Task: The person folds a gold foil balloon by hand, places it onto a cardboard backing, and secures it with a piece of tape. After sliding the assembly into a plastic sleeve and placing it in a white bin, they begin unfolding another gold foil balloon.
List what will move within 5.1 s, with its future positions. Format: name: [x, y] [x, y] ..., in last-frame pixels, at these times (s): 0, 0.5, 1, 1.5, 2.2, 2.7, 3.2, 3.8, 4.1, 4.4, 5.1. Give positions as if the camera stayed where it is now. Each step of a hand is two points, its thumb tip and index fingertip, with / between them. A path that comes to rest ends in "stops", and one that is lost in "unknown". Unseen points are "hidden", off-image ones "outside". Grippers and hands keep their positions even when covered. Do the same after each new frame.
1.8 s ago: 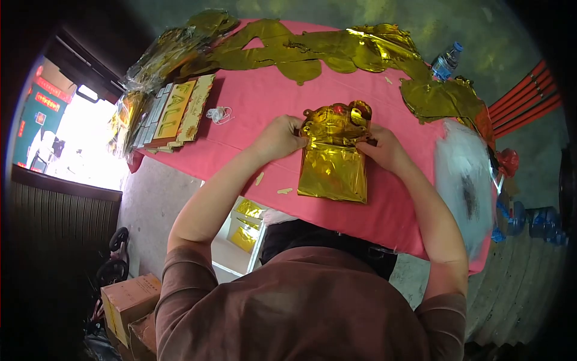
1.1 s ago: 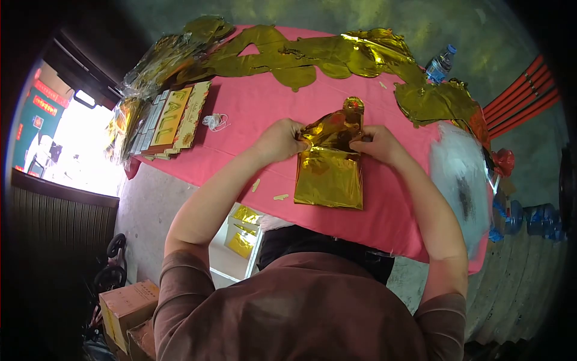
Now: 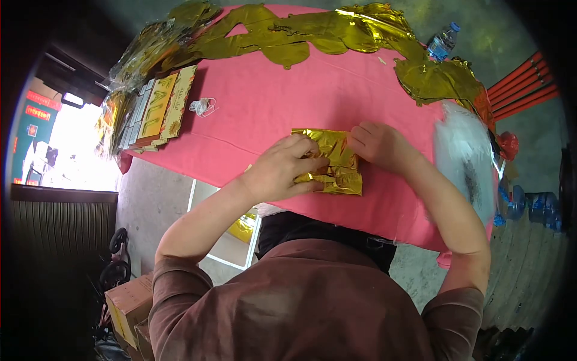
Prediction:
gold foil balloon: [329, 162] [327, 162] [321, 161] stops
left hand: [317, 186]/[325, 164] [314, 187]/[325, 167] [316, 188]/[322, 163] [311, 206]/[315, 170] [287, 134]/[296, 129] [285, 141]/[295, 134] [284, 138]/[295, 130] [289, 142]/[300, 134] [288, 144]/[301, 136] [296, 149]/[300, 144] [301, 153]/[311, 146]
right hand: [361, 150]/[356, 144] [378, 152]/[369, 130] [324, 164]/[329, 129] stops

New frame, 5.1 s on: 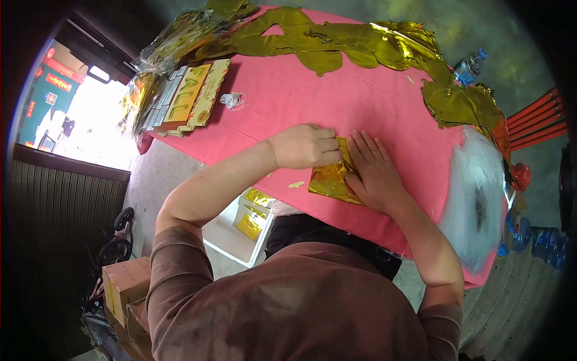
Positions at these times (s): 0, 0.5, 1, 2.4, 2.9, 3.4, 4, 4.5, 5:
left hand: [326, 159]/[336, 154] [319, 170]/[329, 164] [322, 174]/[328, 165] [311, 161]/[331, 150] [323, 159]/[332, 150] [326, 157]/[333, 154] [325, 163]/[325, 158] [317, 192]/[327, 165] [316, 189]/[322, 169]

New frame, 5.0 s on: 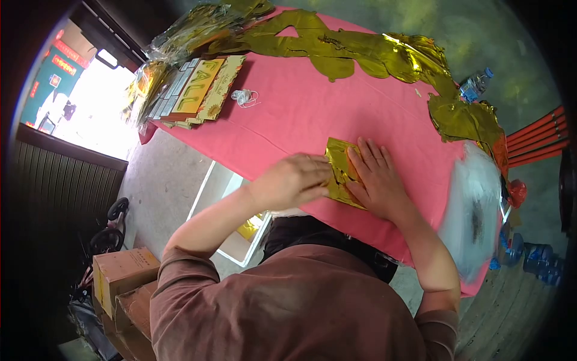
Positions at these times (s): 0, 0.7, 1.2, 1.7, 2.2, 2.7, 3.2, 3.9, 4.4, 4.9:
left hand: [324, 192]/[331, 173] [331, 151]/[332, 140] [321, 157]/[332, 151] [326, 161]/[333, 153] [321, 159]/[332, 153] [328, 160]/[332, 155] [323, 165]/[330, 159] [334, 158]/[327, 152] [327, 152]/[323, 139] [327, 150]/[321, 144]

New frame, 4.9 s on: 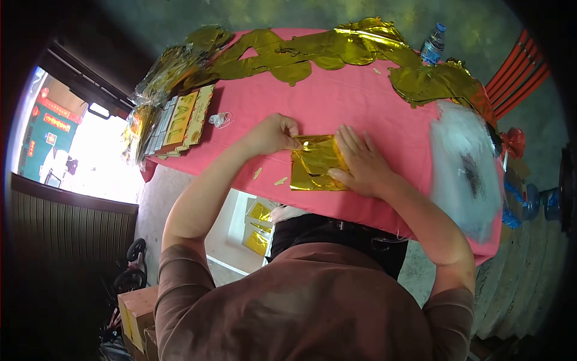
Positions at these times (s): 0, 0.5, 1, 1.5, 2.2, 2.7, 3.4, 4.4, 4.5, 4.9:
gold foil balloon: [323, 162] [327, 110] [321, 121] [326, 119] [324, 121] [326, 121] [331, 110] [328, 114] stops
printed cardboard backing card: [187, 118] [187, 118] [187, 118] [190, 115] [188, 114] [163, 94] [293, 145] [276, 141] stops
left hand: [297, 146]/[289, 142] [296, 119]/[292, 114] [315, 162]/[312, 155] [215, 103]/[206, 91] [214, 96]/[206, 83] [167, 93]/[165, 92] [287, 112]/[285, 115] [270, 144]/[263, 143] [274, 145]/[267, 144] [274, 144]/[267, 145]
right hand: [334, 171]/[340, 132] [343, 128]/[338, 124] [331, 137]/[323, 143] [334, 136]/[326, 143] [334, 136]/[326, 145] [333, 137]/[326, 147] [336, 133]/[326, 136] [333, 134]/[323, 141] stops

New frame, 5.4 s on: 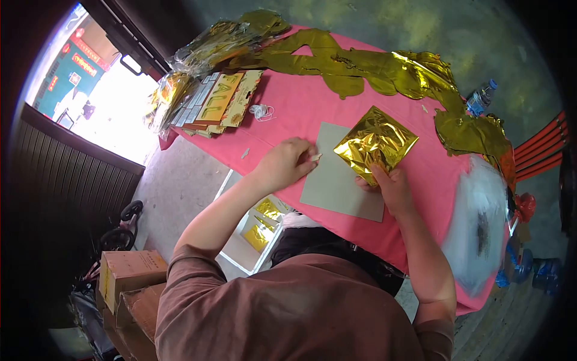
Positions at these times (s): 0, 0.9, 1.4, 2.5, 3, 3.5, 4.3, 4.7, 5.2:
gold foil balloon: [376, 143] [395, 139] [394, 140] [414, 134] [410, 135] [418, 137] stops
small white string bundle: [264, 113] [264, 113] [267, 109] [367, 164] [370, 162] [377, 155] [377, 168] [378, 162] [375, 167]
small cardboard punch-out tab: [316, 158] [276, 154] stops
left hand: [314, 166]/[310, 161] [322, 159]/[327, 140] [260, 106]/[257, 103] [352, 150]/[353, 143] [368, 165]/[360, 159] [370, 160]/[370, 155] [381, 175]/[368, 157] [376, 164]/[375, 161] [370, 166]/[373, 160]
right hand: [373, 165]/[362, 168] [390, 157]/[379, 159] [390, 156]/[379, 159] [420, 152]/[412, 162] [416, 151]/[405, 155] [422, 152]/[412, 152] [418, 152]/[407, 157] stops

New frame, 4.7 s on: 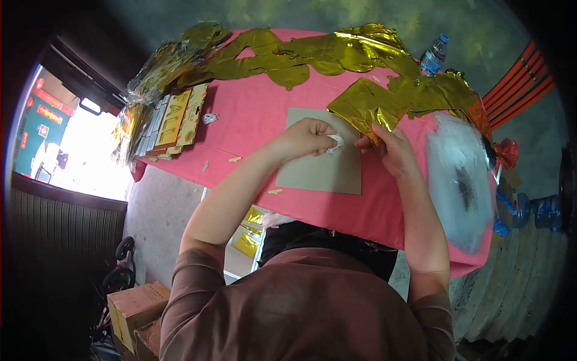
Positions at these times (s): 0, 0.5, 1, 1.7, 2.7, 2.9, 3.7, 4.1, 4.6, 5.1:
gold foil balloon: [366, 107] [365, 108] [364, 107] [332, 141] [330, 147] [330, 147] [331, 147] [356, 158] [365, 163] [359, 155]
printed cardboard backing card: [322, 155] [322, 155] [322, 155] [322, 155] [322, 155] [322, 155] [323, 151] [348, 160] [356, 163] [356, 163]
left hand: [332, 144]/[331, 143] [327, 149]/[329, 142] [330, 174]/[332, 143] [322, 158]/[327, 135] [334, 174]/[341, 145] [335, 175]/[340, 145] [332, 172]/[339, 139] [357, 183]/[365, 151] [353, 159]/[358, 137] [419, 173]/[427, 167]
right hand: [376, 122]/[366, 129] [375, 122]/[366, 130] [375, 123]/[366, 131] [341, 154]/[336, 161] [348, 151]/[351, 133] [340, 157]/[349, 128] [359, 136]/[357, 119] [375, 148]/[382, 127] [364, 167]/[376, 139] [361, 169]/[372, 141]

